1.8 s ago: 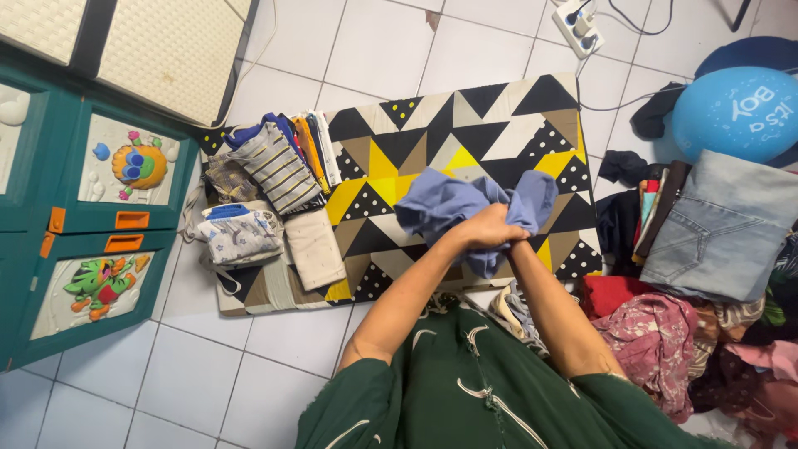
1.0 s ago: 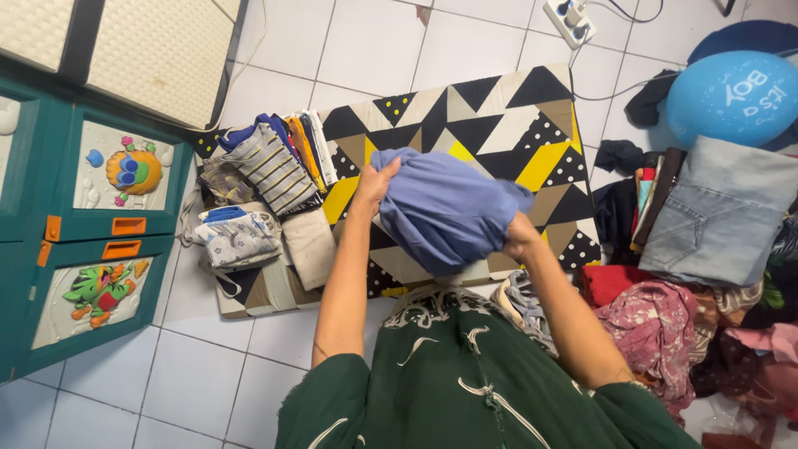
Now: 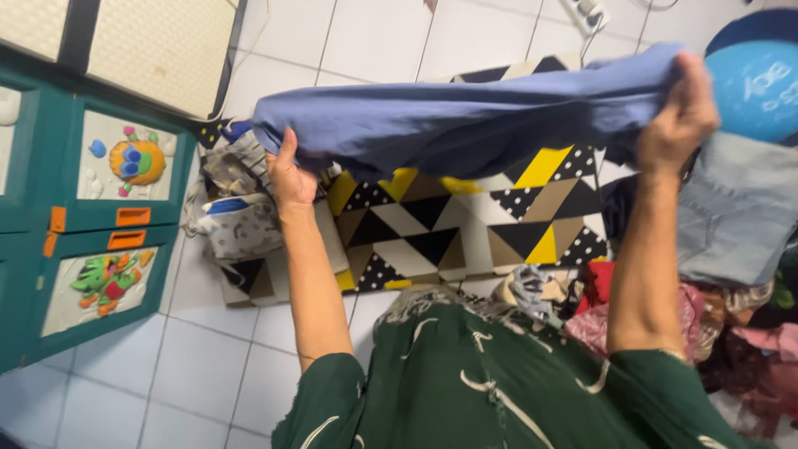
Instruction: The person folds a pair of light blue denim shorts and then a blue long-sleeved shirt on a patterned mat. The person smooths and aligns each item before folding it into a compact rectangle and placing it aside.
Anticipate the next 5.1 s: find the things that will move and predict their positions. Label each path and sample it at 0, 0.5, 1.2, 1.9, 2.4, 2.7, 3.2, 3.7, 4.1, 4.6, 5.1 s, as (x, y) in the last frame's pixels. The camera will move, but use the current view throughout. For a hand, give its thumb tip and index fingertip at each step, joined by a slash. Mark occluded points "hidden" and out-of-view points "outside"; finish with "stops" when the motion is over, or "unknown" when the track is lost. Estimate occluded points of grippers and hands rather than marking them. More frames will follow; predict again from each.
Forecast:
blue short-sleeved T-shirt: (468, 122) (478, 169) (491, 175) (476, 199) (514, 150) (488, 133) (465, 246) (454, 222) (445, 111) (419, 113) (426, 150)
left hand: (292, 139)/(285, 121) (423, 206)/(427, 201) (449, 223)/(453, 208) (343, 171)/(337, 162) (299, 119)/(296, 108) (298, 81)/(306, 47) (355, 328)/(354, 330) (357, 278)/(363, 272) (247, 89)/(254, 79) (320, 218)/(328, 208) (365, 271)/(372, 265)
right hand: (675, 99)/(673, 70) (507, 217)/(516, 201) (503, 218)/(498, 219) (629, 196)/(629, 193) (745, 108)/(742, 100) (762, 87)/(751, 72) (590, 323)/(586, 320) (566, 292)/(551, 283) (619, 65)/(596, 50) (564, 155)/(544, 150) (556, 203)/(546, 189)

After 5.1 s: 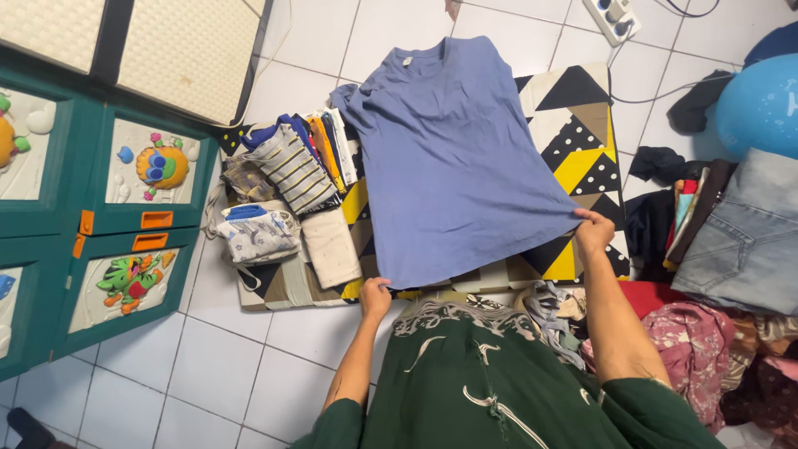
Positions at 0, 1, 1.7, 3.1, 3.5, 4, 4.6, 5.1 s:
blue short-sleeved T-shirt: (449, 162) (483, 176) (521, 232) (486, 191) (482, 202) (473, 197) stops
left hand: (382, 284)/(389, 278) (518, 273)/(522, 267) (429, 193)/(424, 190) (390, 273)/(373, 267) (384, 276)/(374, 270) (368, 303)/(365, 298) (379, 242)/(382, 254) (368, 244)/(361, 247)
right hand: (587, 223)/(576, 207) (539, 256)/(547, 245) (638, 225)/(642, 216) (607, 285)/(604, 280) (600, 287)/(601, 282) (589, 282)/(592, 279) (585, 270)/(591, 270) (586, 269)/(592, 268)

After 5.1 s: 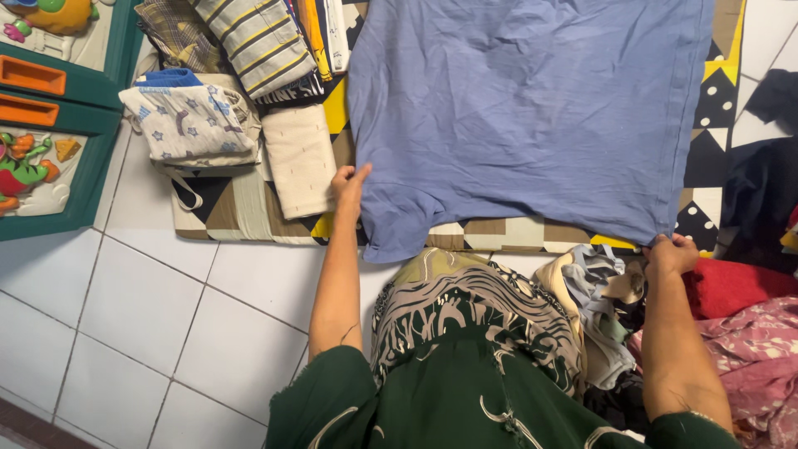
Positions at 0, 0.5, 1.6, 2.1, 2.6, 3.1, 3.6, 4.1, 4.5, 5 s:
blue short-sleeved T-shirt: (526, 106) (528, 109) (528, 105) (539, 91) outside (563, 96) (564, 104) (551, 118) (555, 116) (585, 59)
left hand: (369, 167)/(360, 170) (368, 145)/(363, 155) (348, 163)/(353, 164) (369, 151)/(373, 149) unknown
right hand: (659, 228)/(668, 228) (664, 227)/(666, 232) (668, 227)/(684, 229) (682, 205)/(686, 214) outside (733, 234)/(739, 240) (720, 249)/(735, 254) (700, 262)/(699, 253) (674, 265)/(693, 249) (742, 128)/(744, 131)

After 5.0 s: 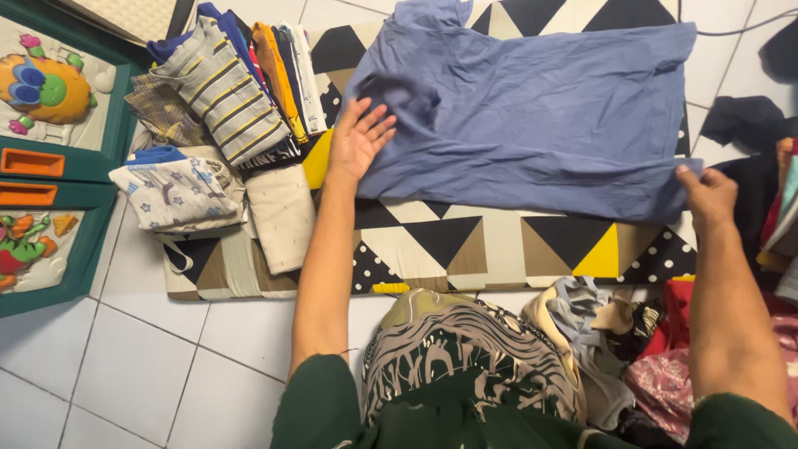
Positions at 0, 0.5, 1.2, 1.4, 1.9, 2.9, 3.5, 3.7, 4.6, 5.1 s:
blue short-sleeved T-shirt: (524, 118) (508, 116) (507, 113) (501, 122) (504, 131) (511, 145) (504, 143) (504, 144) (510, 144) (511, 143)
left hand: (355, 116)/(362, 113) (339, 163)/(329, 156) (330, 168)/(332, 170) (320, 188)/(323, 188) (339, 219)/(337, 219) (465, 213)/(426, 187) (456, 216)/(417, 187) (456, 215)/(417, 187) (526, 184)/(522, 175) (529, 178)/(520, 173)
right hand: (672, 166)/(676, 169) (642, 190)/(651, 194) (657, 182)/(662, 196) (662, 189)/(666, 193) (668, 195)/(676, 200) (493, 213)/(538, 198) (553, 208)/(601, 187) (568, 207)/(615, 190) (671, 182)/(678, 171) (680, 183)/(690, 177)

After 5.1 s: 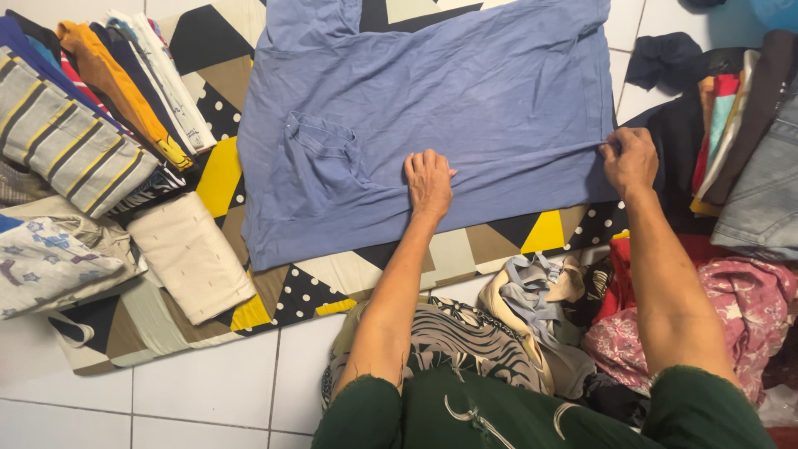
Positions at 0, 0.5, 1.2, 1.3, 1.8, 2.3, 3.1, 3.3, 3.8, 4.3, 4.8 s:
left hand: (455, 168)/(445, 163) (478, 215)/(483, 193) (436, 240)/(430, 204) (417, 246)/(407, 211) (330, 235)/(292, 215) (329, 236)/(291, 216) (329, 236)/(290, 215) (329, 236)/(290, 214) (317, 229)/(282, 213) (295, 136)/(274, 131) (281, 128)/(272, 136)
right hand: (604, 147)/(613, 139) (493, 197)/(520, 176) (539, 167)/(585, 143) (532, 170)/(575, 145) (351, 169)/(349, 149) (342, 164)/(346, 151) (351, 150)/(360, 146) (344, 149)/(352, 144) (361, 149)/(369, 144) (360, 149)/(370, 143) (362, 148)/(368, 136)

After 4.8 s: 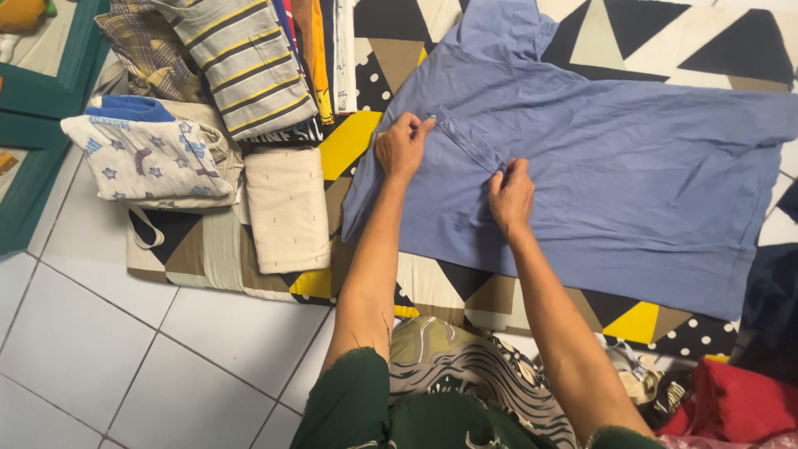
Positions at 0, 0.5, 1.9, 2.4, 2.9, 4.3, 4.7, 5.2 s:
right hand: (498, 170)/(510, 160) (437, 139)/(436, 116) (451, 120)/(452, 115) (444, 121)/(448, 113) (455, 115)/(453, 111) (436, 138)/(438, 121) (438, 124)/(440, 113) (434, 120)/(438, 112)

